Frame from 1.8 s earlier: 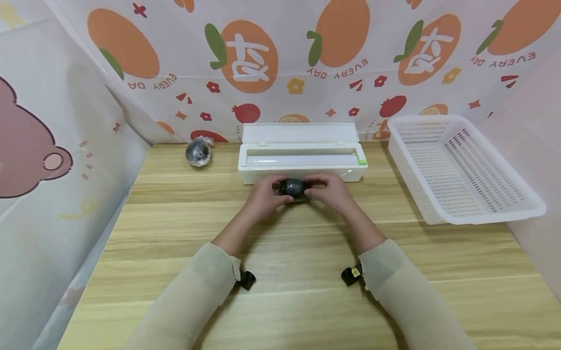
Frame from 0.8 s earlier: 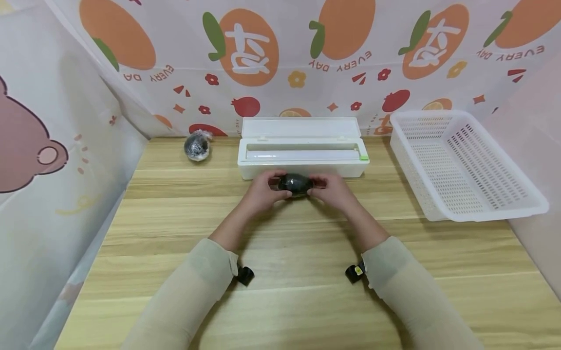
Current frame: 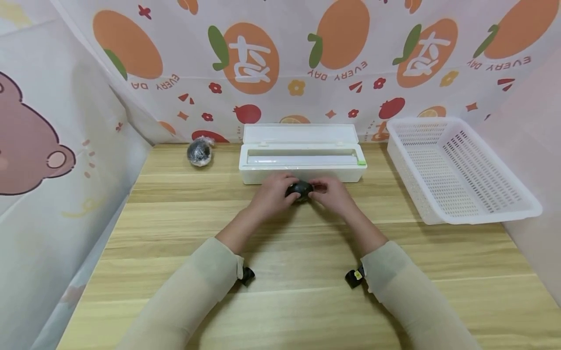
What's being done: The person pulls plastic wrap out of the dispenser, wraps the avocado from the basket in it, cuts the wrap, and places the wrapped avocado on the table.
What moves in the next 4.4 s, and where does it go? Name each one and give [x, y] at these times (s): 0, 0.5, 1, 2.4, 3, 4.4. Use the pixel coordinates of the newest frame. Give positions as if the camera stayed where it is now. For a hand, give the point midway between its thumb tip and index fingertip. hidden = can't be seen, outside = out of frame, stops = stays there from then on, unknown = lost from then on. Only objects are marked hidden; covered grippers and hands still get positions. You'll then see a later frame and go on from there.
clear plastic wrap sheet: [302, 192] [320, 190] [320, 191] [323, 190] stops
left hand: [284, 187] [285, 186] [285, 186] [292, 181] [333, 170] [348, 166]
right hand: [294, 189] [323, 171] [337, 158] unknown

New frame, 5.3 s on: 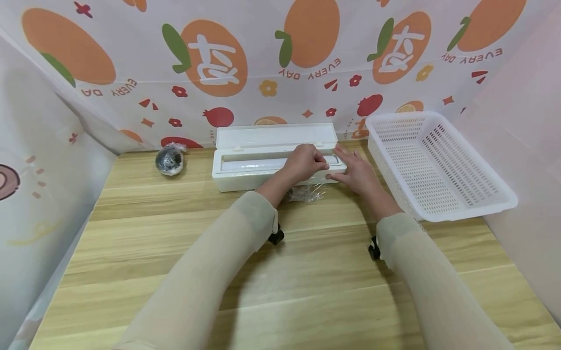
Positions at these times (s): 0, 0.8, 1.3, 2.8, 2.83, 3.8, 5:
left hand: [313, 167] [304, 168] [294, 169] [264, 171] [263, 171] [233, 173] [203, 172]

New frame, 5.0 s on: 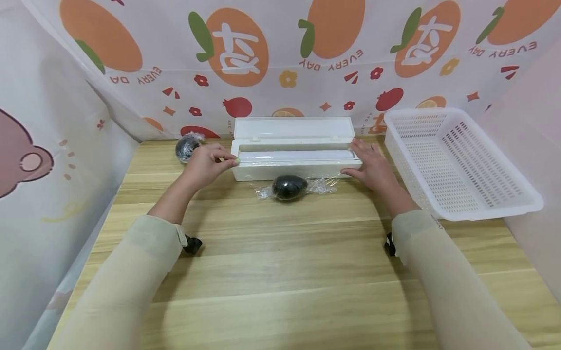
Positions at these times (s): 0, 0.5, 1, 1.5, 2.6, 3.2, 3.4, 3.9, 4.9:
clear plastic wrap sheet: [312, 187] [312, 187] [312, 187] [312, 189] [310, 191] [292, 188] stops
left hand: [221, 161] [220, 159] [256, 175] [271, 177] [274, 179] [274, 185] [274, 186] [272, 189] [265, 202]
right hand: [332, 157] [332, 157] [332, 159] [330, 166] [290, 173] [283, 187] [284, 192] [285, 193] [281, 189]

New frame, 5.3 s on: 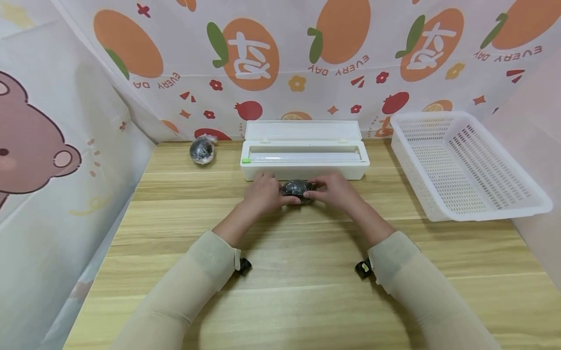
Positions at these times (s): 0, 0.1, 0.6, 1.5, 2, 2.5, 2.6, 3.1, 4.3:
left hand: [274, 202] [274, 201] [276, 199] [276, 191] [278, 199] [276, 201] [278, 198] [276, 187] [279, 187]

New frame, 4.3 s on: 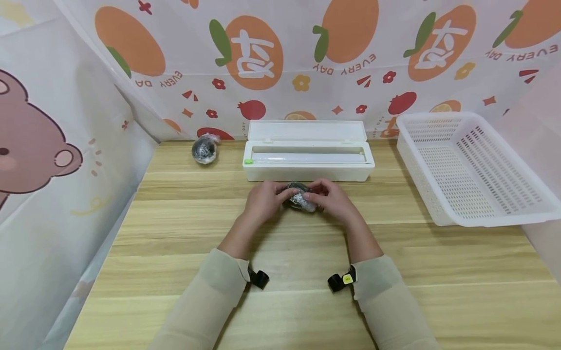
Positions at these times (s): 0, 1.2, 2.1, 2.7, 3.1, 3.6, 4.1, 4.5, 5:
dark green avocado: [299, 195] [298, 192] [305, 196] [305, 196] [304, 196] [303, 197] [304, 198] [309, 203] [310, 202]
left hand: [282, 188] [276, 195] [283, 199] [282, 199] [282, 199] [280, 185] [289, 188] [293, 199] [292, 195]
right hand: [291, 191] [288, 188] [294, 175] [294, 177] [295, 176] [291, 180] [292, 183] stops

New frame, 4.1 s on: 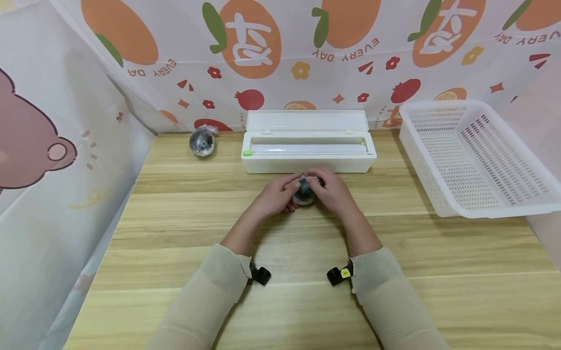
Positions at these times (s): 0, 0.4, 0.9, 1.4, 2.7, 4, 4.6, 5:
left hand: [288, 181] [292, 192] [292, 188] [297, 186] [283, 175] [275, 173] [280, 167] [279, 170]

